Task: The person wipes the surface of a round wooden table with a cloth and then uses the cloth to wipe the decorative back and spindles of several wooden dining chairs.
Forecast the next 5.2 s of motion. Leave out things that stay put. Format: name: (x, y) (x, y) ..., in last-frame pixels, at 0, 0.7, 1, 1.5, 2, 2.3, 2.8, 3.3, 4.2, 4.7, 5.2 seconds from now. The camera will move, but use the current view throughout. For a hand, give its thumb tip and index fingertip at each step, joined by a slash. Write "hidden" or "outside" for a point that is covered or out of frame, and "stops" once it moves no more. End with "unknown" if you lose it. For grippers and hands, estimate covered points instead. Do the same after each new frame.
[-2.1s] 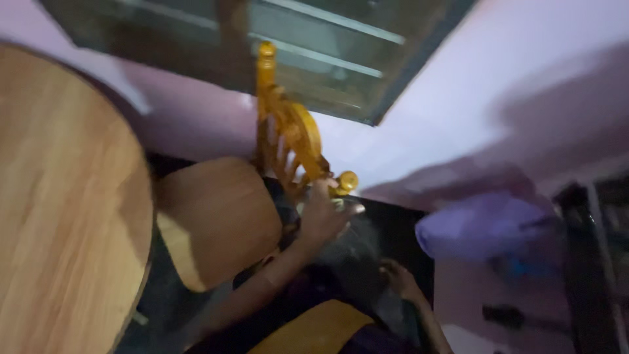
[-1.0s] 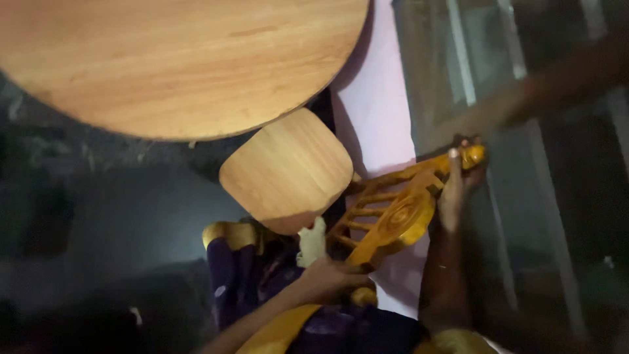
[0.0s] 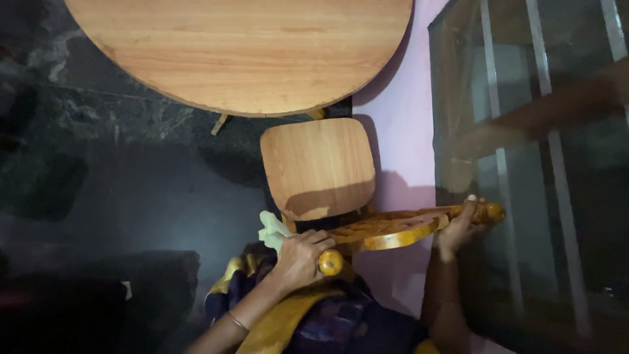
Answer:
light green cloth: (272, 231) (284, 165) (285, 150) (286, 125) (269, 163) (270, 152) (297, 134) (281, 154) (256, 185) (181, 196) (107, 136)
wooden spindle-back chair: (344, 202) (357, 152) (366, 125) (359, 131) (335, 144) (337, 130) (354, 111) (364, 116) (355, 124) stops
left hand: (331, 266)/(331, 243) (343, 181)/(338, 158) (346, 136)/(332, 125) (341, 151)/(333, 144) (324, 164)/(315, 163) (328, 143)/(313, 139) (356, 117)/(343, 105) (382, 129)/(370, 114) (250, 184)/(245, 163) (181, 204)/(172, 192) (84, 162)/(78, 152)
right hand: (471, 200)/(490, 205) (470, 121)/(492, 126) (464, 78)/(485, 82) (459, 100)/(474, 101) (432, 100)/(443, 100) (428, 74)/(438, 73) (432, 33)/(446, 30) (442, 30)/(456, 25) (326, 179)/(328, 171) (207, 207)/(183, 197) (136, 122)/(143, 124)

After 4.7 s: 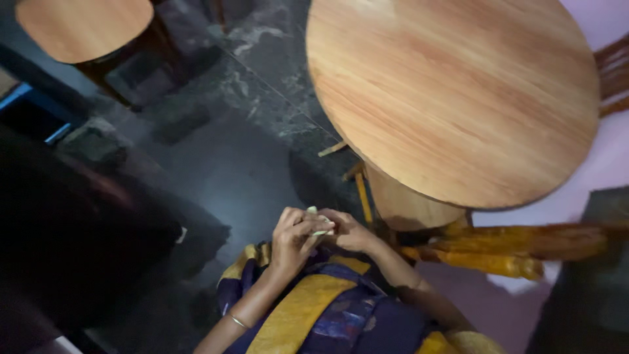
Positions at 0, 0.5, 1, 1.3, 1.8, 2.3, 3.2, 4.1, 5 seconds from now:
light green cloth: (317, 221) (293, 141) (272, 79) (238, 41) outside outside outside outside outside
left hand: (324, 233)/(328, 222) (270, 153)/(273, 145) (260, 84)/(254, 77) (220, 50)/(216, 53) outside outside outside outside outside
right hand: (322, 237)/(310, 217) (315, 141)/(316, 143) (278, 62)/(259, 51) (255, 35)/(242, 10) outside outside outside outside outside

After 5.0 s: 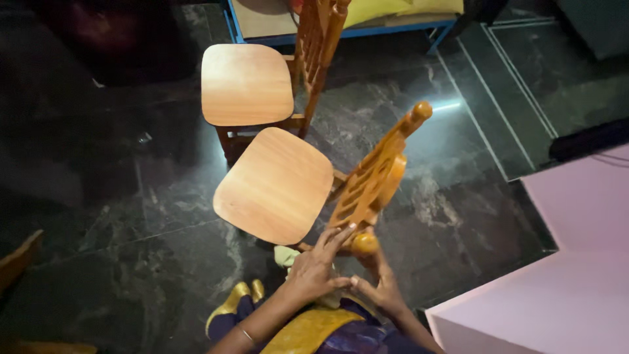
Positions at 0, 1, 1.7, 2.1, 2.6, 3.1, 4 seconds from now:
light green cloth: (288, 259) (318, 311) outside outside outside outside outside
wooden spindle-back chair: (319, 192) (307, 213) (237, 285) (181, 338) outside outside outside
left hand: (354, 286)/(352, 225) (382, 287)/(365, 280) outside outside outside outside outside
right hand: (358, 275)/(373, 238) (366, 156)/(356, 141) (246, 216)/(231, 183) (181, 271)/(176, 229) (111, 311)/(113, 274) outside/(14, 325) outside

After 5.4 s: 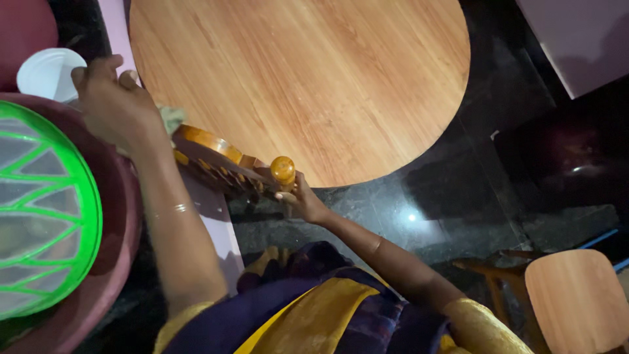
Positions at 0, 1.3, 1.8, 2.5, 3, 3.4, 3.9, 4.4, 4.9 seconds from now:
light green cloth: (169, 121) outside outside outside outside outside outside outside outside
wooden spindle-back chair: (224, 165) (264, 190) stops
wooden spindle-back chair: (570, 303) (570, 303) (570, 303) (570, 303) outside outside outside outside (595, 322)
left hand: (122, 86)/(117, 63) (585, 352)/outside outside outside outside outside outside outside outside
right hand: (279, 194)/(286, 171) outside outside outside outside outside outside outside outside

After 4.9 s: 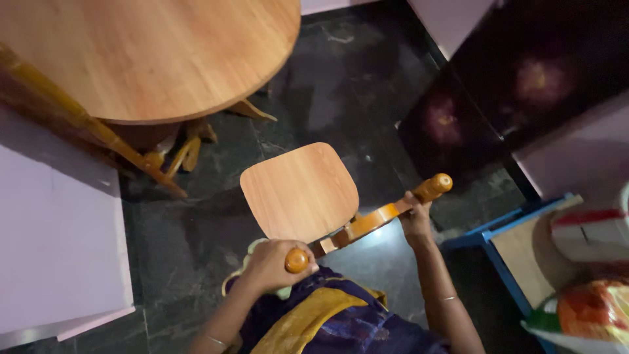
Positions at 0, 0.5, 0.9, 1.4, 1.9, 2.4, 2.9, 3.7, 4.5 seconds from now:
light green cloth: (255, 252) (233, 193) (235, 140) (263, 115) (256, 122) (236, 112) (237, 90) (246, 50) (273, 43)
wooden spindle-back chair: (329, 211) (292, 163) (278, 131) (288, 112) (293, 125) (307, 126) (311, 112) (307, 67) (301, 49)
left hand: (316, 270)/(308, 264) (259, 165)/(249, 157) (240, 108)/(229, 102) (263, 84)/(249, 82) (255, 95)/(244, 90) (261, 90)/(250, 84) (277, 77)/(268, 71) (277, 30)/(264, 28) (288, 20)/(272, 16)
right hand: (409, 194)/(418, 189) (357, 127)/(366, 124) (327, 76)/(339, 80) (330, 47)/(340, 51) (347, 77)/(352, 73) (362, 84)/(374, 83) (365, 63)/(373, 60) (320, 4)/(327, 1) outside

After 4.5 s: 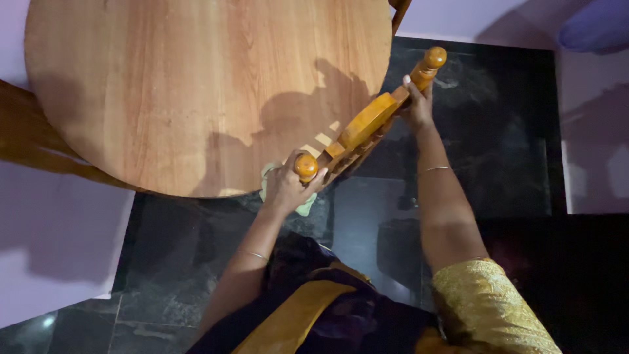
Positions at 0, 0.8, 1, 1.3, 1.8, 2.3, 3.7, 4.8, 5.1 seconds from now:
light green cloth: (290, 199) (302, 263) (278, 285) (260, 292) (202, 333) (194, 312) (234, 223) (184, 289) (163, 324)
wooden spindle-back chair: (362, 136) (369, 138) (368, 141) (368, 141) (368, 141) (368, 141) (378, 151) (347, 159) (347, 159)
left hand: (326, 172)/(307, 156) (303, 231)/(287, 212) (267, 253)/(262, 249) (254, 272)/(245, 261) (194, 307)/(194, 296) (200, 315)/(201, 297) (223, 221)/(233, 213) (179, 286)/(184, 272) (166, 310)/(170, 301)
right hand: (407, 81)/(418, 72) (419, 86)/(419, 78) (420, 117)/(396, 109) (306, 255)/(306, 252) (258, 271)/(261, 263) (221, 320)/(224, 285) (325, 158)/(336, 152) (317, 180)/(325, 177) (258, 261)/(264, 256)

